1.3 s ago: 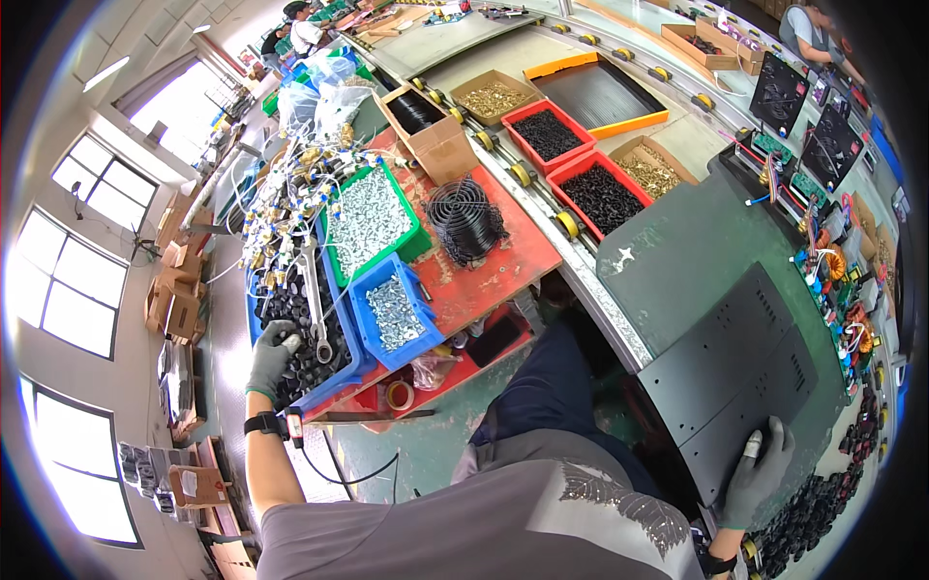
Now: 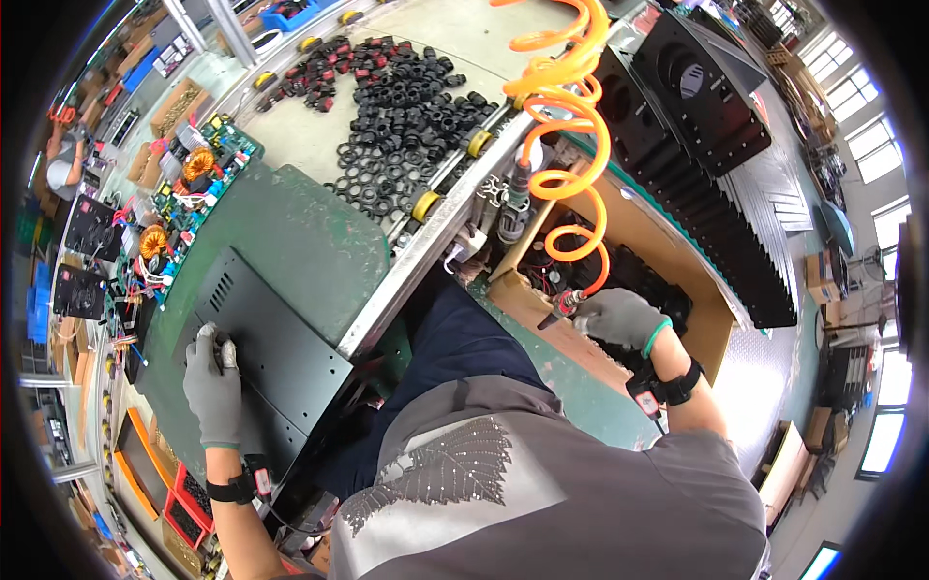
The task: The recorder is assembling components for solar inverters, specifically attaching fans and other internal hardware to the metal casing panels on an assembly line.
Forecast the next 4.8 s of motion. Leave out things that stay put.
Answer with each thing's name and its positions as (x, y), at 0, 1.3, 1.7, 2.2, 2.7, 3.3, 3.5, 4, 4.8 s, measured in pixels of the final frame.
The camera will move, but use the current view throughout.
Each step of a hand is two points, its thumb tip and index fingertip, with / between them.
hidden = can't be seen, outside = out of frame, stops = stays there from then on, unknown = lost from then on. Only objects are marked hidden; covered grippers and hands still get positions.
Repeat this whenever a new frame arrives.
red pneumatic screwdriver: (563, 306) (296, 237) (308, 224) (312, 206) (308, 195) (294, 200) (286, 204) (290, 214) (284, 219)
bunch of black rubber feet: (222, 351) (215, 383) stops
small handful of black rubber feet: hidden (217, 407) (226, 414) (228, 436) (228, 496) hidden hidden hidden hidden
left hand: (226, 348)/(214, 328) (235, 403)/(193, 382) (240, 409)/(218, 397) (236, 431)/(222, 416) (238, 502)/(218, 492) outside outside outside outside
right hand: (579, 329)/(585, 326) (255, 187)/(259, 206) (296, 240)/(304, 189) (311, 230)/(316, 200) (304, 259)/(286, 213) (287, 248)/(264, 226) (278, 253)/(269, 230) (272, 251)/(266, 230) (272, 253)/(259, 230)

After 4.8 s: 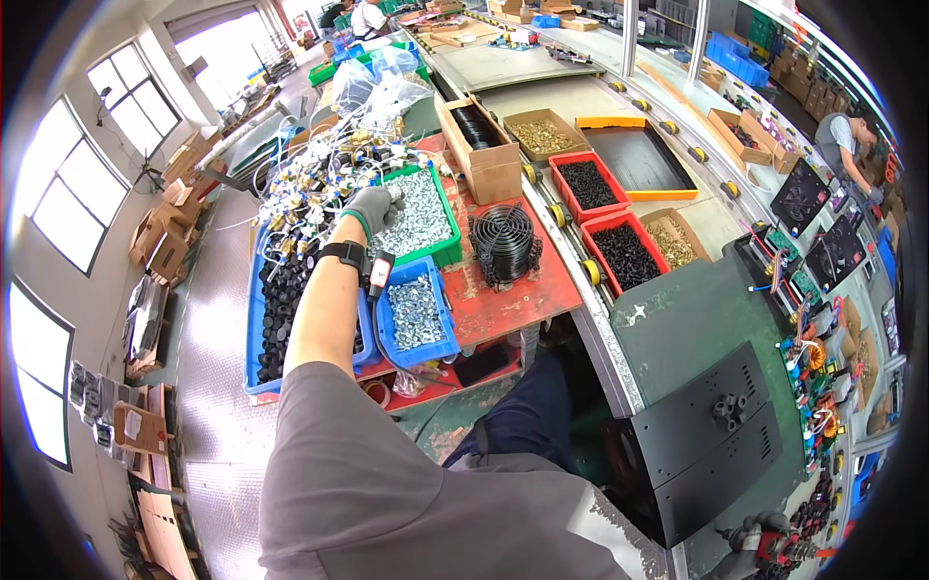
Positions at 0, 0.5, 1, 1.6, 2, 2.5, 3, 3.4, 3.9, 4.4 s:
red pneumatic screwdriver: (766, 544) (772, 542) (801, 563) hidden hidden outside stops
handful of small silver screws: (396, 200) (398, 191) (534, 300) (752, 504) (754, 506) (754, 500) (754, 496) (750, 496) (741, 498) (731, 499)
left hand: (395, 190)/(402, 195) (398, 179)/(401, 184) (583, 215)/(608, 206) (758, 494)/(752, 502) (762, 491)/(756, 503) (761, 487)/(755, 498) (759, 483)/(753, 496) (757, 483)/(748, 497) (748, 481)/(748, 497) (739, 479)/(739, 491)
right hand: (760, 526)/(775, 515) (759, 522)/(777, 514) (791, 542)/(812, 528) unknown

